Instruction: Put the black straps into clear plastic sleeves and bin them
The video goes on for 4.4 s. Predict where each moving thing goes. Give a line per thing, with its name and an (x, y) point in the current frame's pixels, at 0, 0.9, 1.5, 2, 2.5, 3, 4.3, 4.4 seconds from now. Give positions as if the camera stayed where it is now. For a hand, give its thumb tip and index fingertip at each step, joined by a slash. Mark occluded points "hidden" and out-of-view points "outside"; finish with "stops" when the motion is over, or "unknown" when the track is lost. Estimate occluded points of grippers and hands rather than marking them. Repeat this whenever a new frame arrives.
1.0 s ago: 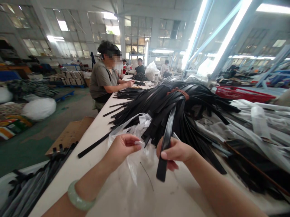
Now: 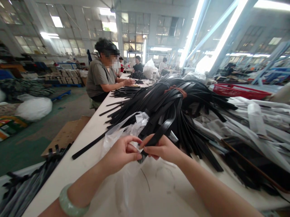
black strap: (165, 127) (158, 130) (154, 137) (153, 140) (145, 151) (144, 157) (126, 182) (120, 192)
clear plastic sleeve: (125, 184) (118, 176) (123, 192) (112, 190) (112, 204) (118, 199) (116, 201) (114, 203)
left hand: (143, 156)/(142, 143) (142, 151)/(136, 131) (146, 163)/(146, 146) (147, 160)/(148, 146) (148, 155)/(152, 147) (149, 155)/(151, 146) (149, 155)/(148, 140) (148, 154)/(147, 139)
right hand: (143, 147)/(142, 146) (149, 132)/(148, 138) (152, 127)/(152, 133) (154, 126)/(154, 131) (152, 128)/(150, 136) (156, 124)/(154, 131) (145, 136)/(148, 148) (141, 143)/(144, 152)

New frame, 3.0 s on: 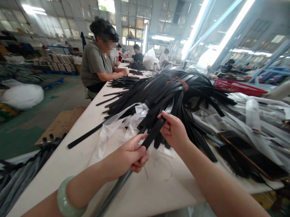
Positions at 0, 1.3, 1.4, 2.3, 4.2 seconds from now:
black strap: (144, 148) (125, 172) (119, 181) outside hidden
clear plastic sleeve: (117, 188) (115, 190) (113, 192) hidden hidden
left hand: (149, 146)/(151, 137) (149, 146)/(148, 131) (148, 145)/(146, 131) unknown
right hand: (158, 115)/(155, 122) (146, 127)/(148, 139) (141, 134)/(144, 143) (147, 147)/(147, 144) (152, 118)/(149, 114)

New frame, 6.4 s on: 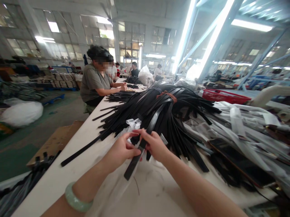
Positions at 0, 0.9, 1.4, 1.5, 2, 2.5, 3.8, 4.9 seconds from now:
clear plastic sleeve: (120, 187) (118, 198) (117, 200) (113, 202) (108, 204) outside outside (109, 214)
black strap: (152, 125) (144, 145) (141, 148) (140, 150) (138, 156) (134, 162) (131, 191) (120, 189)
left hand: (143, 151)/(138, 135) (142, 153)/(138, 137) (136, 157)/(137, 143) (136, 157)/(137, 142) (137, 154)/(137, 140) (136, 153)/(137, 140) (142, 172)/(148, 150) (136, 152)/(136, 134)
right hand: (142, 129)/(137, 136) (144, 128)/(141, 132) (149, 123)/(148, 132) (147, 124)/(146, 133) (147, 127)/(147, 129) (133, 145)/(136, 147) (137, 142)/(142, 142) (135, 139)/(137, 144)

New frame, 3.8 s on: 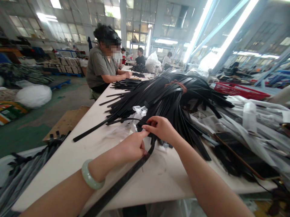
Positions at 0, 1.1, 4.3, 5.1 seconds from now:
clear plastic sleeve: (116, 189) (117, 182) hidden hidden
black strap: (136, 167) (127, 165) hidden hidden
clear plastic sleeve: hidden hidden (111, 162) (137, 150)
left hand: (146, 153)/(153, 135) (142, 135)/(142, 120) (116, 154)/(115, 159) (133, 127)/(135, 127)
right hand: (143, 127)/(148, 127) (142, 123)/(144, 128) (139, 132)/(128, 136) (134, 133)/(135, 135)

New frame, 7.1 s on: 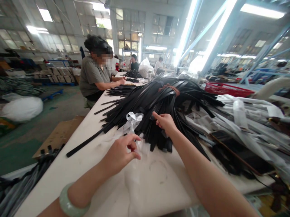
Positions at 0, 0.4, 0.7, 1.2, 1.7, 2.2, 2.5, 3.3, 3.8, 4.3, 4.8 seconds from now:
clear plastic sleeve: (132, 178) (135, 180) (136, 179) (132, 182) (130, 178) (129, 181) (126, 182) (117, 185) (116, 189) (111, 193) (112, 194)
black strap: hidden hidden hidden (151, 126) (160, 120) (152, 120) (154, 124) (147, 130) (138, 141) (138, 147) (128, 160)
left hand: (140, 155)/(141, 142) (139, 152)/(143, 140) (136, 151)/(144, 140) (134, 146)/(138, 136) (136, 146)/(135, 135) (139, 156)/(137, 133) (139, 153)/(137, 135) (139, 152)/(136, 137) (137, 143)/(134, 136) (140, 147)/(138, 158) (138, 143)/(138, 155)
right hand: (151, 114)/(155, 122) (152, 114)/(156, 120) (154, 116)/(158, 120) (145, 143)/(151, 144) (140, 137)/(147, 139) (136, 142)/(137, 137) (137, 140)/(141, 140) (136, 130)/(138, 139) (133, 135)/(135, 144) (147, 120)/(146, 125) (139, 129)/(141, 136)

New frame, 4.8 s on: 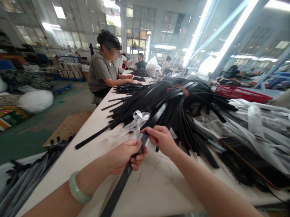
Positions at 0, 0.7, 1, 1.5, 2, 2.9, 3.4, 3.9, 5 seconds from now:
clear plastic sleeve: (119, 189) (118, 189) (118, 187) (110, 203) hidden hidden hidden hidden hidden
black strap: (135, 157) (129, 171) (123, 177) (116, 189) hidden hidden hidden hidden hidden
clear plastic sleeve: hidden hidden hidden hidden hidden (125, 135) (118, 163) outside (151, 144)
right hand: (148, 127)/(148, 135) (160, 118)/(154, 123) (142, 133)/(150, 144) (143, 132)/(148, 145) (143, 149)/(138, 144) (129, 165)/(121, 159) (130, 148)/(129, 136) (138, 141)/(133, 136) (149, 127)/(153, 134)

